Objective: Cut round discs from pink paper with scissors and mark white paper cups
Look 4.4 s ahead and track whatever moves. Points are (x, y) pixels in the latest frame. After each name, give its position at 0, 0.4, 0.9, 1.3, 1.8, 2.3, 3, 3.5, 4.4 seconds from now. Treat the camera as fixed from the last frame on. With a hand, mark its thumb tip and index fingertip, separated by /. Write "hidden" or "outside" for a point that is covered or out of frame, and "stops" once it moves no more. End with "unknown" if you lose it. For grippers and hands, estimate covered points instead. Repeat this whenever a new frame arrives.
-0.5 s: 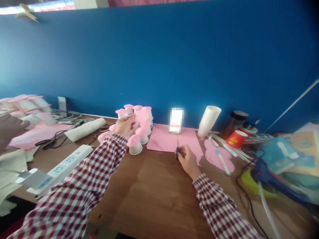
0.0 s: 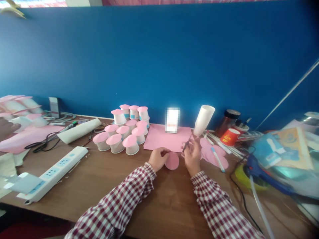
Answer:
dark-handled scissors: (187, 144) (178, 147) (166, 148) (160, 145) (164, 150) (164, 151) (163, 152) (167, 150) (193, 146)
pink paper disc: (172, 161) (179, 173) (179, 173) (179, 173) (179, 173) (179, 173) hidden hidden (182, 173)
left hand: (169, 154)/(170, 152) (178, 156)/(175, 145) (169, 150)/(173, 146) (163, 143)/(167, 142) (170, 148)/(171, 149) (171, 147)/(172, 149) (171, 148)/(172, 152) (168, 148)/(170, 143) (183, 179)/(180, 163)
right hand: (185, 145)/(188, 139) (178, 150)/(181, 140) (178, 151)/(178, 142) (176, 153)/(174, 146) (208, 129)/(202, 132) (181, 146)/(181, 142) (166, 163)/(170, 148) (169, 161)/(171, 150) (191, 148)/(191, 144)

